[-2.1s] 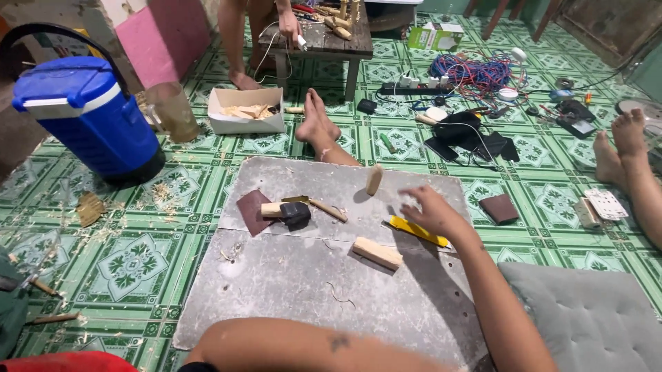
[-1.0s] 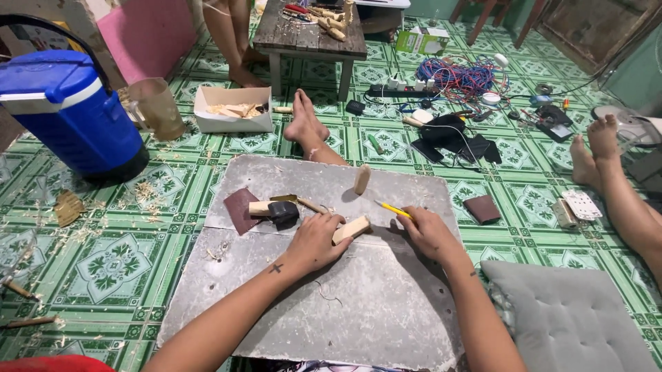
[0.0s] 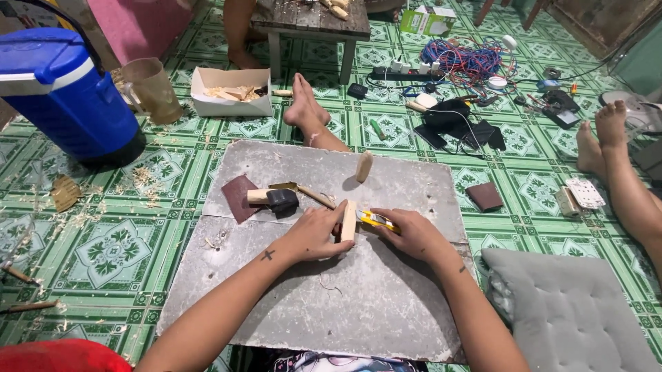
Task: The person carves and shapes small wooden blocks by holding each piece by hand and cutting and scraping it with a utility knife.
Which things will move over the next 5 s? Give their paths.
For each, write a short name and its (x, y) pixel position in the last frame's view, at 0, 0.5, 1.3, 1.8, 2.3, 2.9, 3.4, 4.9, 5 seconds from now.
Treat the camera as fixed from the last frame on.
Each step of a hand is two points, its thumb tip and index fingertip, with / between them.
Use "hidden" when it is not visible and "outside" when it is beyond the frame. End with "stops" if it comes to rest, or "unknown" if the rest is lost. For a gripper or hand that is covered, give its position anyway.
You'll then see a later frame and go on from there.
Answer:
yellow utility knife: (379, 221) (383, 213) (417, 221) (411, 220) (427, 209) (425, 210) (429, 208) (421, 207) (418, 209)
rectangular wooden block: (349, 221) (349, 222) (371, 247) stops
rounded carved wooden piece: (364, 167) (364, 167) (364, 167) (364, 167) (385, 166) (435, 222) (426, 220) (364, 180) (360, 179)
left hand: (350, 242)/(342, 202) (346, 243)/(347, 204) (356, 252)/(364, 231) (365, 194)/(344, 149) (394, 175)/(393, 155) (433, 219)/(447, 206) (429, 229)/(441, 206) (377, 204)/(369, 162) (369, 194)/(358, 154)
right hand: (378, 228)/(372, 210) (383, 221)/(380, 205) (431, 209)/(427, 225) (435, 204)/(423, 221) (449, 188)/(434, 204) (441, 189)/(425, 198) (441, 190)/(424, 201) (413, 195)/(408, 181) (409, 196)/(403, 185)

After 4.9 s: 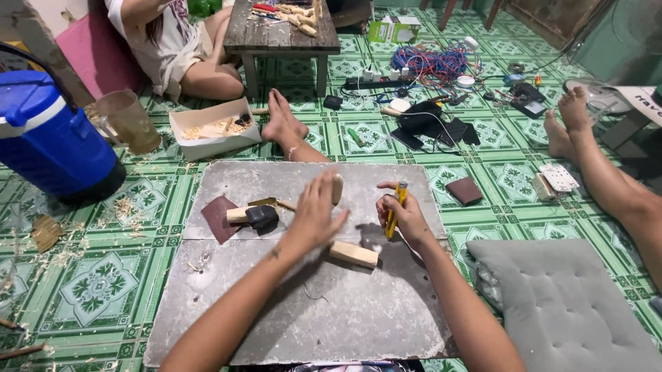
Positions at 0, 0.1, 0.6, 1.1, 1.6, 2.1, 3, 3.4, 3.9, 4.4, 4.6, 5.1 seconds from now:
yellow utility knife: (395, 210) (393, 212) (381, 206) (370, 209) (410, 223) (410, 223) (371, 208) (374, 206) (377, 197) (390, 186) (391, 185) (372, 184)
rectangular wooden block: (354, 254) (354, 254) (354, 254) (354, 254) (354, 254) (354, 254) (354, 254) (354, 254) (354, 254) (358, 256) (361, 243) (337, 208)
rounded carved wooden piece: (336, 189) (335, 188) (338, 176) (343, 171) (342, 174) (343, 171) (336, 173) (331, 177) (324, 183) (316, 189) stops
left hand: (352, 211)/(340, 171) (345, 202)/(331, 164) (331, 183)/(336, 167) (340, 178)/(345, 165) (334, 180)/(342, 163) (335, 178)/(337, 142) (327, 183)/(324, 175) (328, 176)/(327, 175) (318, 188)/(323, 168) (352, 263)/(352, 245) (352, 251)/(351, 234) (342, 213)/(337, 199)
right hand: (386, 198)/(381, 186) (383, 200)/(376, 190) (385, 218)/(375, 190) (374, 223)/(373, 199) (342, 188)/(342, 161) (338, 188)/(349, 155) (368, 221)/(368, 198) (379, 217)/(376, 202) (379, 204)/(370, 187) (386, 193)/(391, 178) (388, 194)/(389, 175) (385, 199)/(375, 165)

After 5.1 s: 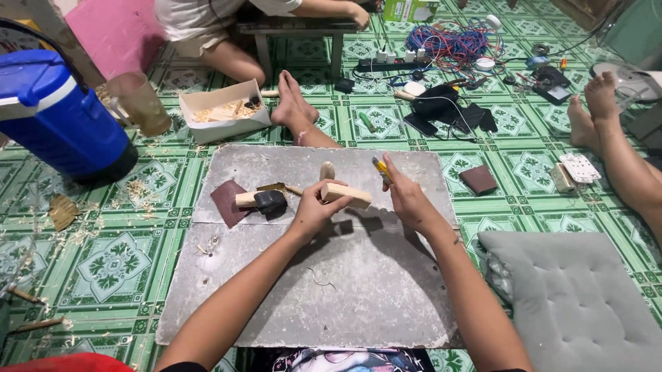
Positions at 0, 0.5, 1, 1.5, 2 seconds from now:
yellow utility knife: (383, 170) (381, 173) (385, 176) (400, 186) (401, 186)
rectangular wooden block: (346, 195) (338, 204) (340, 210) stops
left hand: (351, 200)/(346, 186) (343, 199)/(339, 199) (349, 205)/(344, 205) stops
right hand: (396, 186)/(386, 152) (391, 187)/(383, 153) (389, 185)/(379, 166) (406, 164)/(392, 170) (404, 179)/(402, 155)

